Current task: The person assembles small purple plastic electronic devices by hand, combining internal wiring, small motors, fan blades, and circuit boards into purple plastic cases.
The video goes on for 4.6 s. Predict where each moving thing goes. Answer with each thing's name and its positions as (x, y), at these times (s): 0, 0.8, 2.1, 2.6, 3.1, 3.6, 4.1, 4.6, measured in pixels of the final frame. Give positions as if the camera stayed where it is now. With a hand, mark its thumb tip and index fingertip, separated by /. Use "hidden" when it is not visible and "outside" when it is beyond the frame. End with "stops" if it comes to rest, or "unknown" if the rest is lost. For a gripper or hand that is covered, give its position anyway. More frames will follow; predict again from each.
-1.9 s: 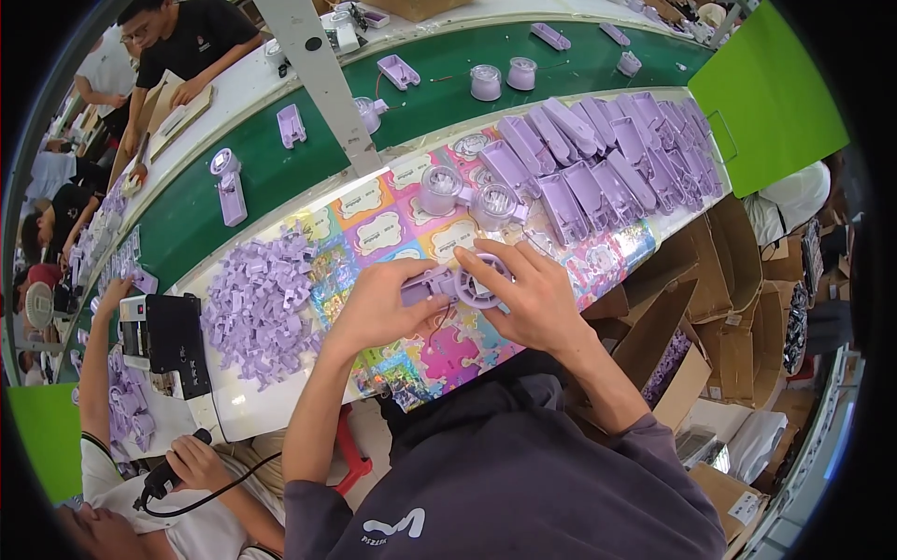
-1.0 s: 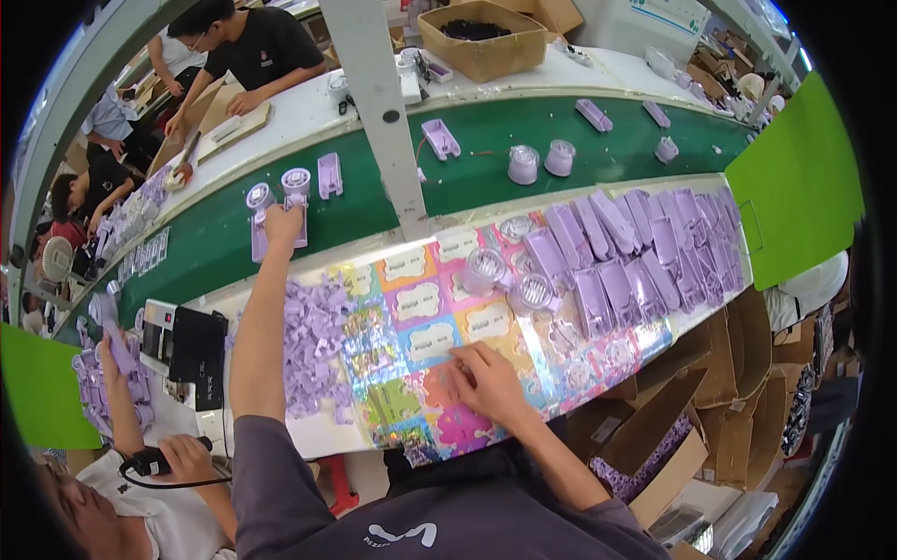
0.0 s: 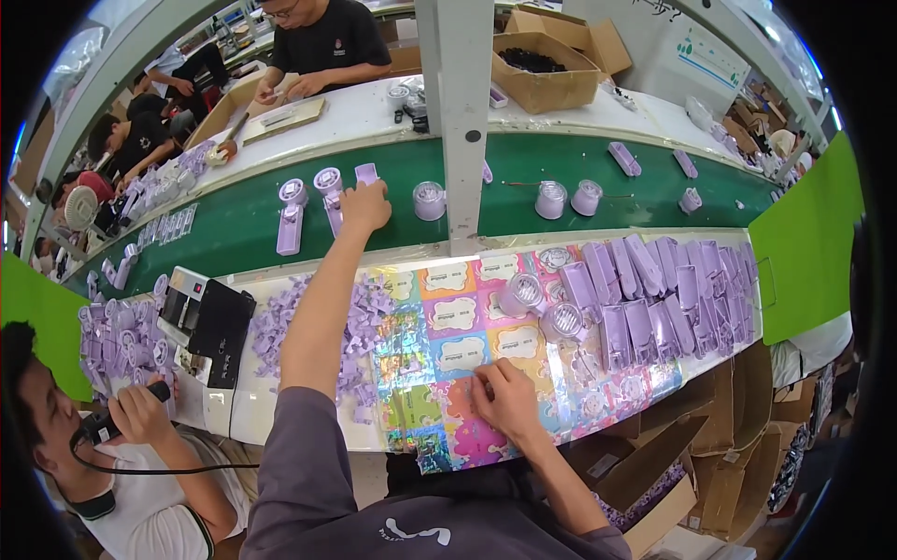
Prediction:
purple round fan head: (429, 200) (429, 200) (388, 202) (386, 229) (482, 405) (479, 424) (476, 416) (481, 407)
purple fan handle shell: (367, 176) (356, 182) (468, 320) stops
small purple hinge clip: hidden hidden (522, 376) (528, 376) (511, 378) (496, 394) (498, 394) (494, 379)
left hand: (380, 202)/(379, 190) (372, 203)/(372, 184) (390, 204)/(383, 179) (386, 218)/(383, 201) (470, 376)/(483, 372) (479, 400)/(480, 392) (480, 397)/(481, 395) (469, 383)/(472, 381)
right hand: (475, 381)/(478, 373) (469, 384)/(474, 372) (510, 382)/(515, 361) (519, 383)/(532, 366) (503, 390)/(503, 360) (492, 404)/(496, 384) (493, 406)/(496, 387) (489, 405)/(500, 379)

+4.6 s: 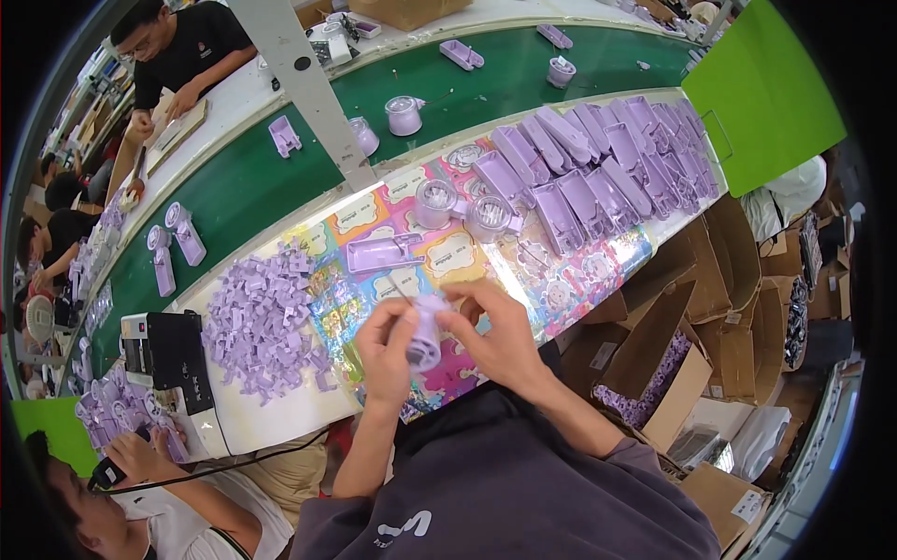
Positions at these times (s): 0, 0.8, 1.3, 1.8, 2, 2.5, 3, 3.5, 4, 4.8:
purple round fan head: (423, 337) (484, 289) (464, 297) (371, 269) (240, 176) (188, 188) stops
purple fan handle shell: (381, 253) (409, 287) (407, 305) (322, 292) (242, 222) (202, 219) stops
purple round fan head: (363, 136) (363, 136) (363, 136) (363, 136) (363, 136) (363, 136) (363, 136) (288, 161) (284, 187) (276, 260)
purple fan handle shell: (285, 136) (285, 136) (285, 136) (285, 136) (285, 136) (285, 136) (234, 152) (372, 230) stops
small purple hinge clip: (436, 302) (448, 289) (433, 297) hidden hidden hidden hidden hidden hidden hidden
left hand: (411, 315)/(414, 312) (405, 307)/(407, 262) (423, 319)/(418, 277) (350, 292)/(343, 266) (244, 211)/(245, 217) (243, 160)/(224, 145) (265, 180)/(261, 168) (328, 191)/(315, 194) (348, 170)/(333, 137) (343, 271)/(295, 231)
right hand: (439, 331)/(443, 300) (472, 309)/(479, 257) (469, 311)/(446, 265) (427, 313)/(423, 254) (429, 320)/(426, 284) (432, 318)/(433, 305) (428, 316)/(431, 307) (431, 313)/(435, 305) (432, 309)/(434, 303) (429, 301)/(431, 296)

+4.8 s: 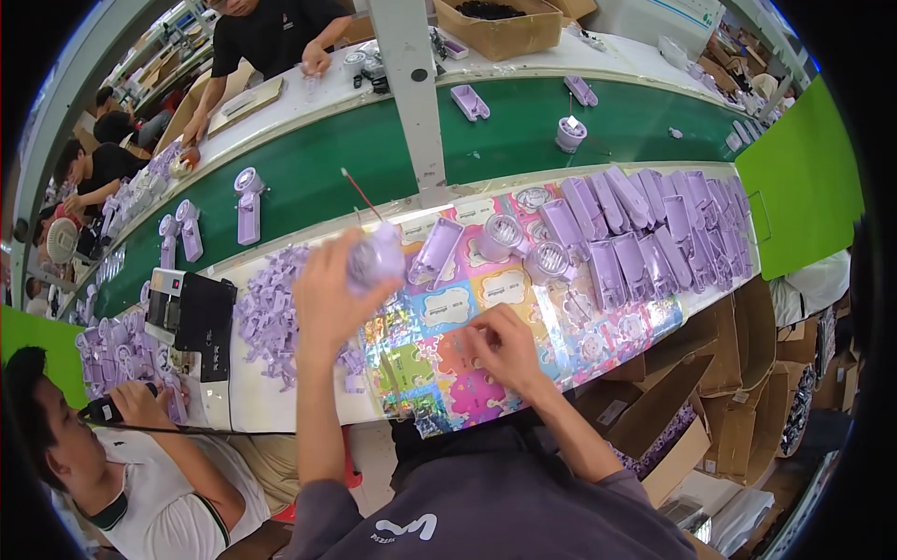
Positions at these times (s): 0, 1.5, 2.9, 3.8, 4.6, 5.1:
purple round fan head: (373, 262) (391, 381) (418, 394) (430, 378) (521, 337) (518, 337)
left hand: (400, 282)/(361, 232) (375, 325)/(394, 322) (416, 341)/(432, 333) (434, 359)/(436, 352) (431, 275)/(461, 240) (404, 261)/(440, 251)
right hand: (472, 328)/(475, 324) (447, 361)/(438, 344) (459, 357)/(448, 340) (455, 368)/(462, 308) (489, 341)/(518, 305) (489, 349)/(512, 310)

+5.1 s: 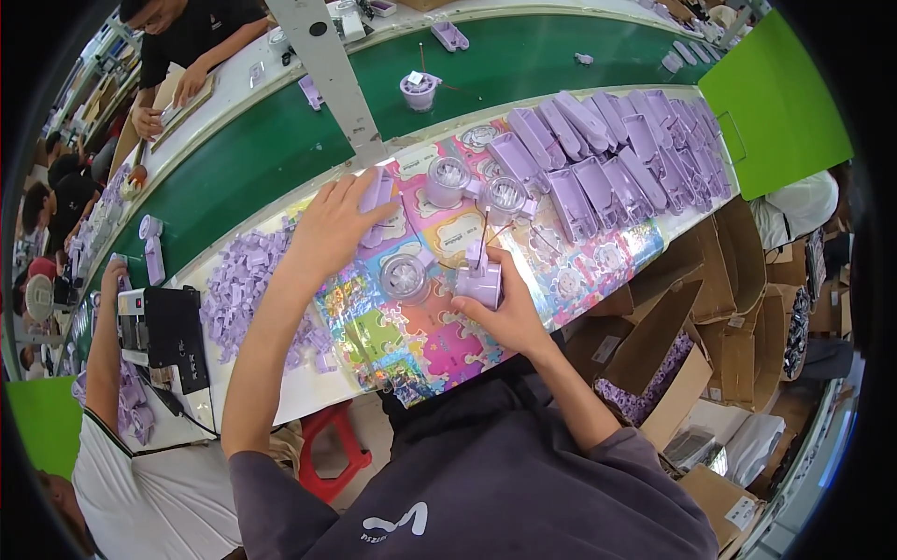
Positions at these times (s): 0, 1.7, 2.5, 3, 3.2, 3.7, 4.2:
purple round fan head: (478, 283) (438, 270) (390, 275) (205, 152) (208, 142) stops
purple fan handle shell: (376, 200) (370, 281) (334, 292) (211, 190) (214, 172) stops
purple round fan head: (405, 276) hidden hidden (389, 285) (408, 277) (416, 271) (405, 276)
purple fan handle shell: (311, 92) (311, 92) (311, 92) (311, 92) (311, 92) (257, 105) (356, 247)
left hand: (352, 226)/(387, 208) (398, 290)/(394, 252) (363, 298)/(359, 260) (229, 176)/(227, 183) (233, 154)/(212, 145) (276, 131)/(269, 125) (392, 284)/(379, 258)
right hand: (455, 302)/(474, 256) (453, 287)/(417, 243) (416, 290)/(375, 244) (402, 313)/(389, 266) (413, 307)/(412, 259) (414, 305)/(397, 270) (391, 276)/(386, 246)

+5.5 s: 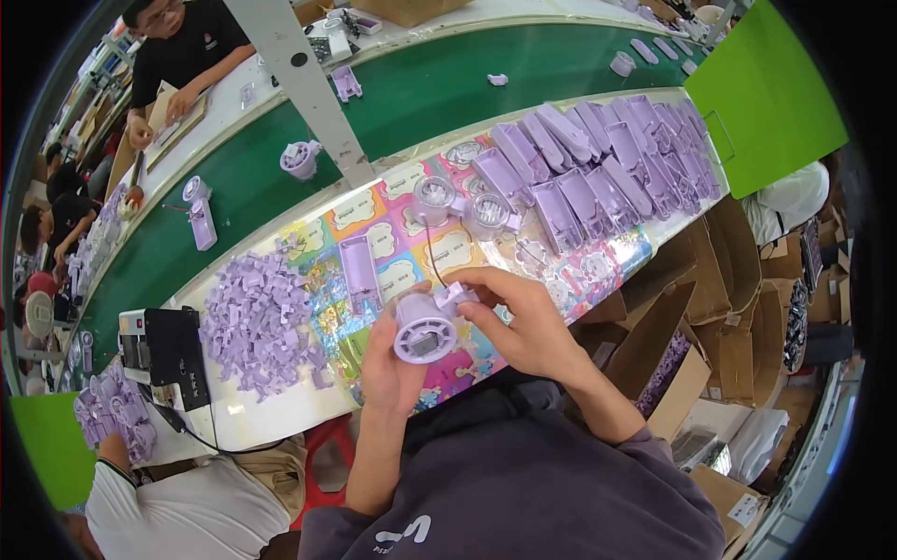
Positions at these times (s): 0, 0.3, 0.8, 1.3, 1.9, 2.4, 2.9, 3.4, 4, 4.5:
purple round fan head: (425, 330) (430, 344) (405, 345) (465, 314) (460, 310) (455, 308) (405, 285) (304, 146) (271, 125) (271, 125)
purple fan handle shell: (359, 270) (359, 270) (359, 270) (355, 268) (402, 315) (397, 313) (349, 307) (315, 179) (300, 160) (300, 160)
purple round fan head: (299, 160) (299, 160) (299, 160) (299, 160) (299, 160) (299, 160) (299, 160) (299, 160) (198, 194) (239, 348)
left hand: (394, 318)/(418, 282) (438, 336)/(431, 307) (405, 332)/(403, 325) (343, 301)/(378, 265) (415, 339)/(416, 294) (420, 326)/(414, 289) (374, 304)/(369, 278) (327, 149)/(326, 160) (249, 199)/(228, 189) (301, 318)/(278, 308)
right hand: (465, 310)/(454, 276) (460, 329)/(452, 301) (430, 344)/(427, 309) (456, 350)/(467, 284) (466, 328)/(452, 276) (469, 324)/(443, 271) (427, 311)/(412, 248) (427, 319)/(422, 296) (405, 302)/(401, 285) (310, 245)/(305, 231)

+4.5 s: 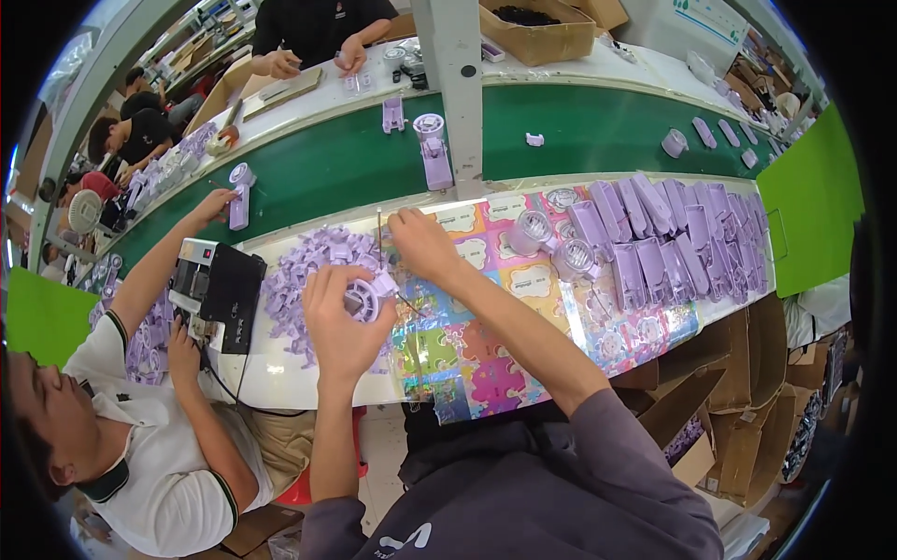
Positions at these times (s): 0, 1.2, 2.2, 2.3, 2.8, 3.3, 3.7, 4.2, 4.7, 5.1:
purple round fan head: (363, 298) (454, 329) (489, 330) (492, 329) (498, 327) (502, 327) (502, 324) (533, 335) (539, 347) (558, 319)
purple fan handle shell: (392, 113) (392, 113) (351, 122) (345, 124) (470, 233) (482, 242) (482, 242) (475, 257) (480, 281) (496, 308)
small purple hinge clip: (534, 140) (534, 140) (534, 140) (534, 140) (534, 140) (472, 147) (401, 194) (401, 216) (402, 239) (402, 258)
left hand: (384, 299)/(367, 283) (458, 309)/(457, 298) (349, 147)/(349, 137) (343, 146)/(342, 138) (455, 268)/(461, 245) (472, 160)/(470, 142) (388, 210)/(391, 191) (459, 272)/(485, 247) (478, 304)/(484, 261) (495, 330)/(499, 292)
right hand: (397, 238)/(396, 224) (473, 313)/(470, 293) (505, 320)/(504, 303) (505, 319)/(506, 302) (504, 312)/(505, 299) (502, 314)/(503, 300) (501, 309)/(501, 295) (513, 318)/(531, 291) (520, 367)/(525, 328) (540, 343)/(527, 313)

